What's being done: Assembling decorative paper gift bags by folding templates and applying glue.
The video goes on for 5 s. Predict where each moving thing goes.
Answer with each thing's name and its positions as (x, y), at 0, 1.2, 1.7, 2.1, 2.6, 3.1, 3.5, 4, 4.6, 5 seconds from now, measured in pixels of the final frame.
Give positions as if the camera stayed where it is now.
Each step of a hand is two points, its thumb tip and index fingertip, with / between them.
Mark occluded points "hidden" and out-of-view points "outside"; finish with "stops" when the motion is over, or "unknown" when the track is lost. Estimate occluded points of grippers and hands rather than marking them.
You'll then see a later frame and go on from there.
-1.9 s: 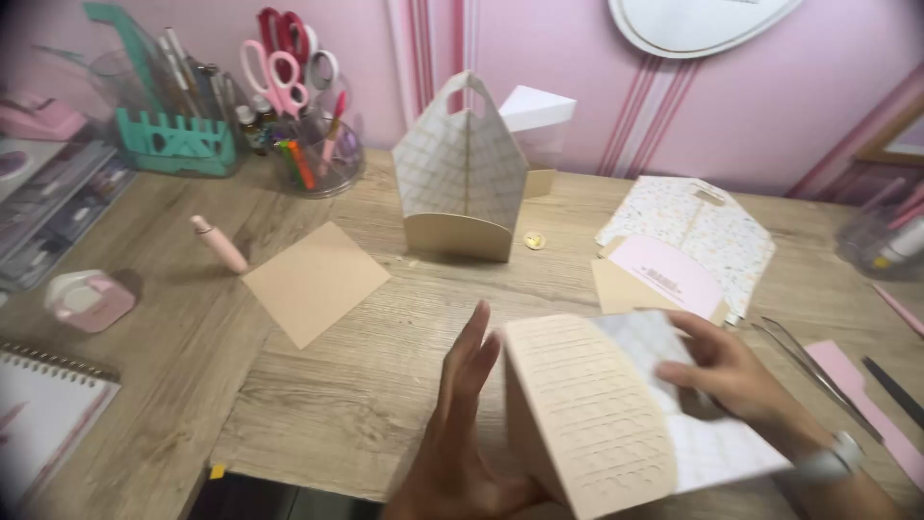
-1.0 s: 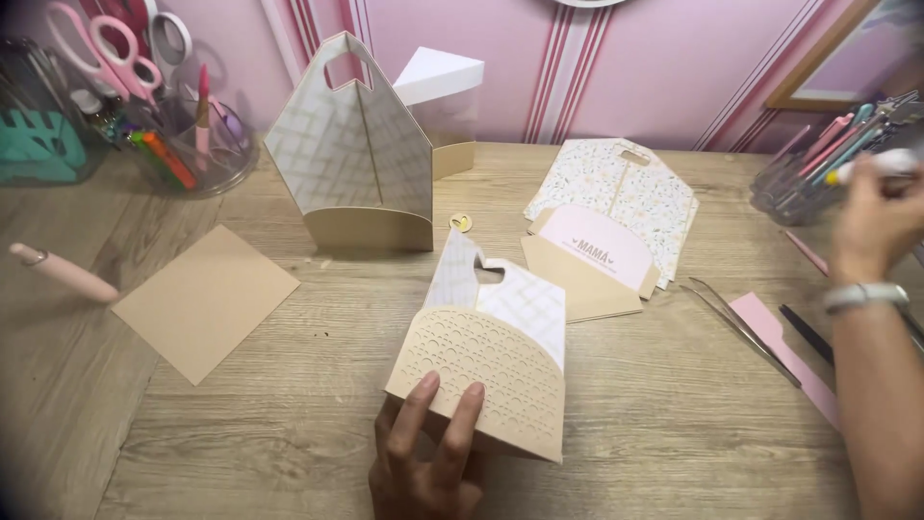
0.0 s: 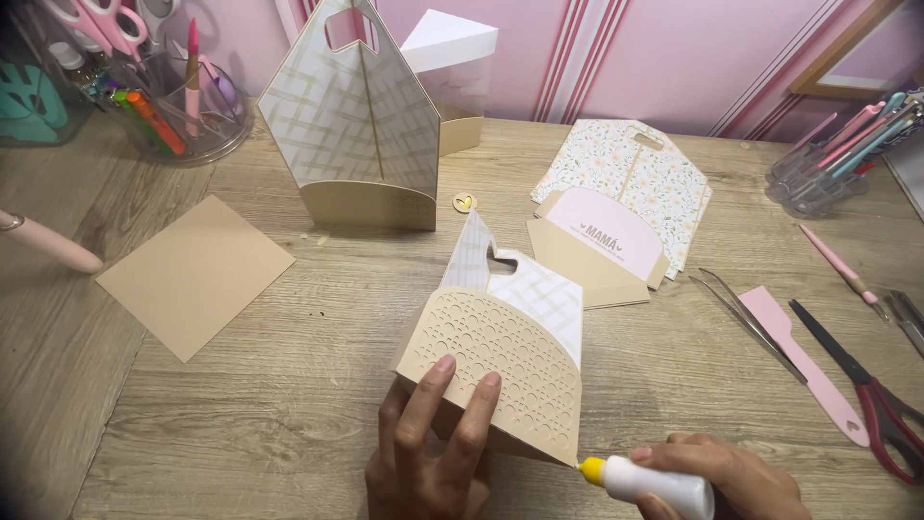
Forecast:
plaid paper gift bag with embossed kraft front: (498, 347) (498, 350) (497, 350) (498, 348) (498, 349) (490, 345) (471, 343) (500, 336) (473, 326) (470, 321)
white glue bottle with yellow tip: (650, 484) (654, 488) (649, 493) (655, 487) (655, 491) (903, 205) (862, 168) (893, 180) stops
left hand: (429, 425)/(492, 379) (423, 432)/(490, 379) (435, 417)/(490, 380) (435, 412)/(487, 377) (445, 407)/(488, 379) (474, 398)/(469, 381) (479, 406)/(439, 383) (511, 413)/(452, 396) (487, 407)/(440, 403) (473, 413)/(480, 438)
right hand: (631, 484)/(643, 459) (634, 478)/(643, 460) (635, 485)/(636, 463) (636, 476)/(645, 457) (639, 478)/(644, 461) (885, 193)/(906, 211) (832, 158)/(866, 168) (554, 468)/(550, 470) stops

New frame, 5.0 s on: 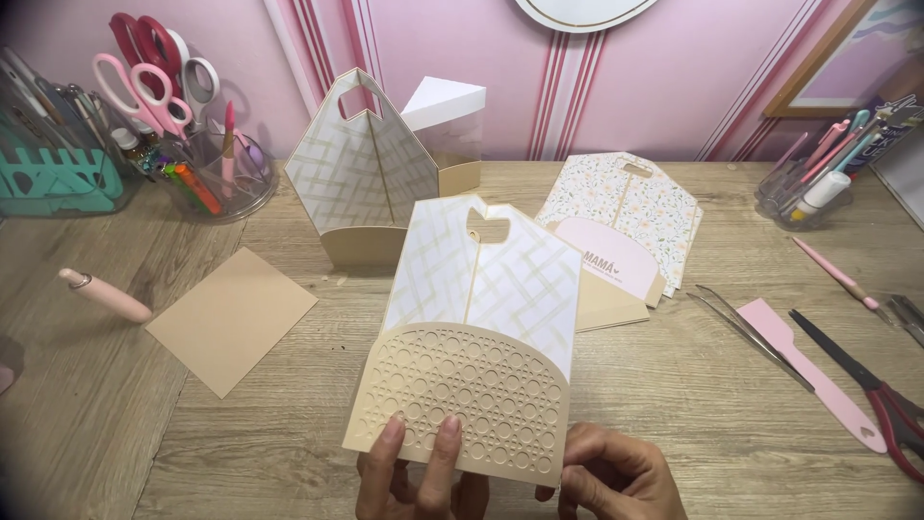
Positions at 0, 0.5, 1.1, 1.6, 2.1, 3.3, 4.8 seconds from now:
left hand: (478, 425)/(483, 445) (469, 420)/(476, 444) (426, 422)/(453, 427) (437, 433)/(458, 431) (404, 434)/(456, 432) (411, 431)/(455, 430) (466, 416)/(466, 425)
right hand: (561, 472)/(554, 476) (552, 500)/(549, 475) (554, 488)/(550, 488) (555, 481)/(553, 487) (552, 497)/(541, 480) (556, 492)/(545, 493) (555, 490)/(544, 497)

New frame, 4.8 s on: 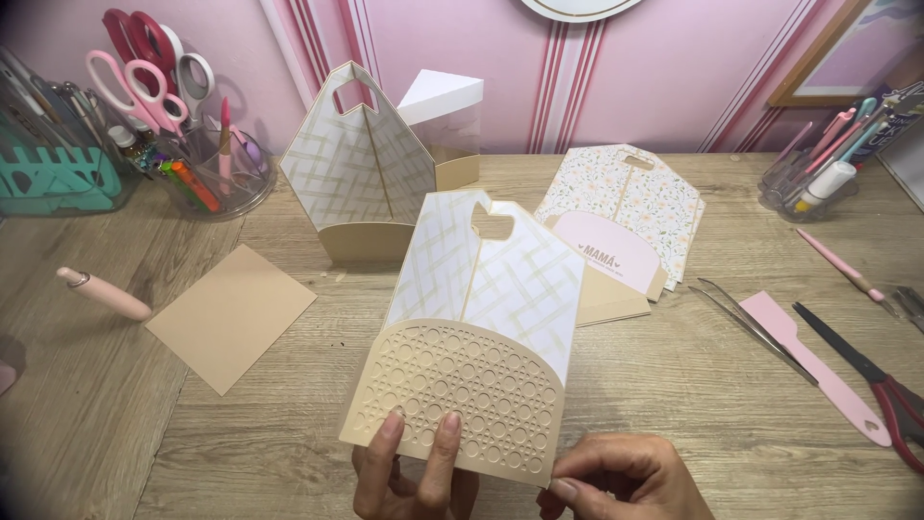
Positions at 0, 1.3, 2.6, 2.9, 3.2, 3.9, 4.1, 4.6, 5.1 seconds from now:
plaid paper gift bag with embossed kraft front: (469, 335) (464, 330) (466, 329) (474, 327) (512, 356) (460, 307) (516, 310) (578, 357) (582, 397)
left hand: (464, 413)/(465, 422) (468, 406)/(453, 415) (464, 405)/(459, 405) (460, 420)/(467, 407) (492, 426)/(502, 437) (417, 420)/(452, 353) (455, 392)/(482, 363) (522, 443)/(483, 353) (499, 473)/(489, 368)
right hand: (554, 488)/(544, 494) (538, 478)/(534, 472) (538, 450)/(547, 458) (532, 493)/outside (649, 371)/(630, 322) (620, 423)/(614, 300) (558, 405)/(538, 358) (550, 390)/(527, 370) (688, 410)/(686, 399)

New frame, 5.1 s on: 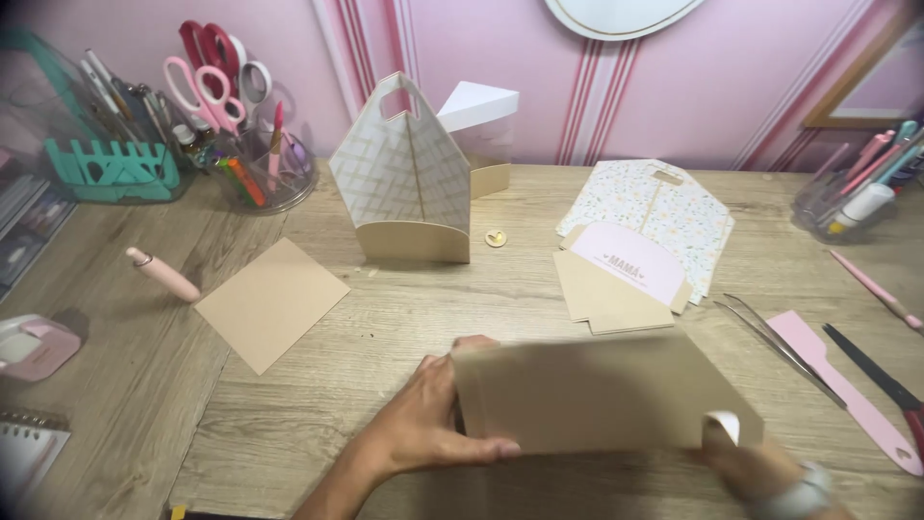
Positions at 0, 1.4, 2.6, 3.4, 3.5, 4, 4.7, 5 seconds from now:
plaid paper gift bag with embossed kraft front: (599, 397) (544, 402) (549, 416) (558, 419) (551, 404) (545, 394) (538, 388) (539, 380)
pink spatula: (842, 387) (842, 387) (842, 387) (842, 387) (828, 382) (902, 367) (560, 400) (554, 387)
left hand: (515, 453)/(510, 358) (495, 454)/(511, 352) (495, 438)/(510, 348) (494, 457)/(509, 347) (487, 446)/(504, 332) (474, 422)/(504, 302) (475, 426)/(505, 307) (479, 419)/(509, 302)

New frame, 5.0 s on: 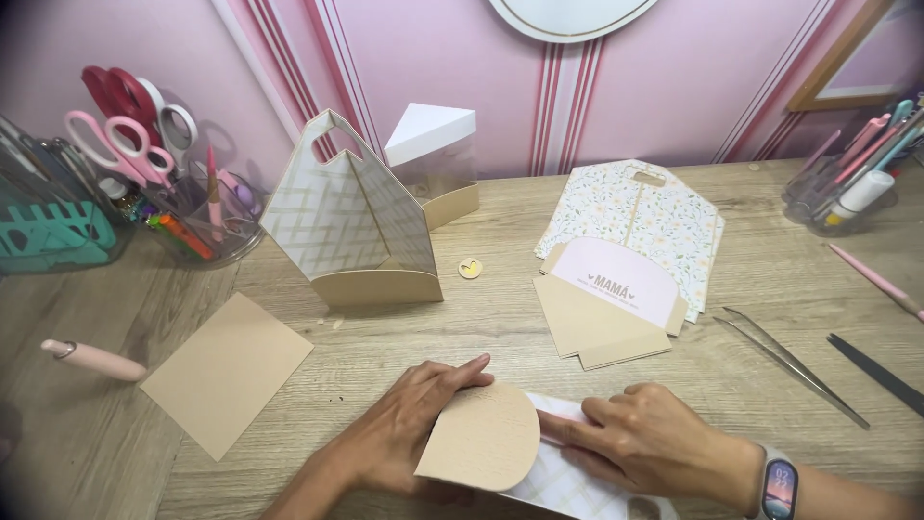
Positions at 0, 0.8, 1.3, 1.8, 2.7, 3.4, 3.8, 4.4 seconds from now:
plaid paper gift bag with embossed kraft front: (527, 451) (525, 450) (528, 451) (537, 468) (565, 464) (501, 396) (532, 382) (551, 371)
pink spatula: (549, 430) (550, 438) (545, 426) (598, 443) (809, 413) stops
left hand: (463, 501)/(484, 362) (460, 493)/(483, 363) (460, 490)/(483, 368) (461, 511)/(485, 372) (435, 514)/(428, 486) (442, 432)/(422, 351) (437, 446)/(446, 440) (458, 473)/(462, 459)
right hand: (565, 452)/(536, 418) (573, 464)/(540, 422) (563, 451)/(532, 412) (652, 472)/(603, 421) outside outside/(594, 476) (606, 489)/(597, 453) (610, 452)/(609, 442)

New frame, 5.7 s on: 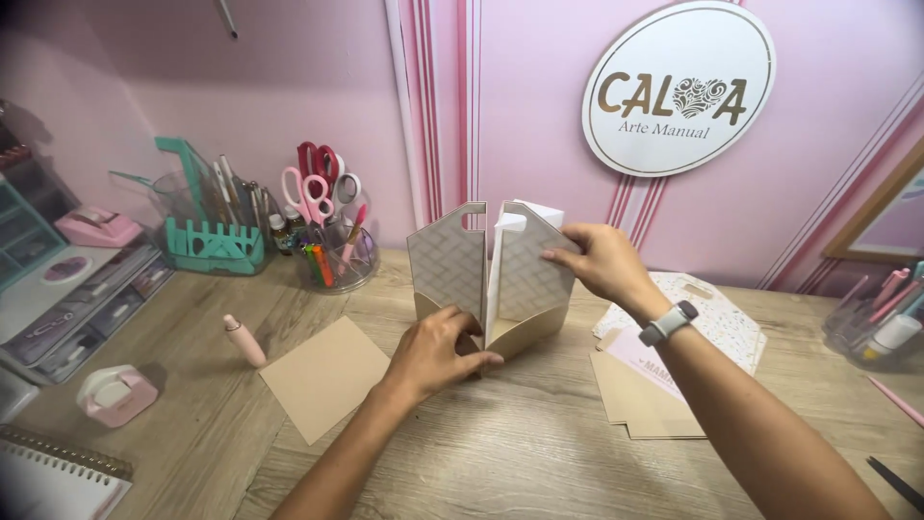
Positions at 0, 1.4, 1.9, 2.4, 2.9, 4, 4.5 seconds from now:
plaid paper gift bag with embossed kraft front: (446, 274) (420, 215) stops
plaid paper gift bag with embossed kraft front: (528, 282) (477, 240) stops
kraft template with pink MAMÁ panel: (642, 383) (642, 383) (642, 383) (671, 373) (664, 367) (630, 436) outside
floral paper bag template with handle slot: (710, 321) (710, 321) (694, 319) (691, 315) (695, 314) (738, 334) (687, 364)
left hand: (501, 362)/(479, 335) (449, 250)/(434, 247) (642, 398)/(593, 332) (634, 395)/(597, 340) (605, 360)/(588, 341) (550, 402)/(555, 389) (517, 518)/outside
right hand: (543, 254)/(560, 264) (617, 244)/(619, 180) (731, 331)/(771, 296) (742, 319)/(760, 301) (752, 305)/(754, 291) (819, 338)/(848, 322) (681, 456)/(649, 443)

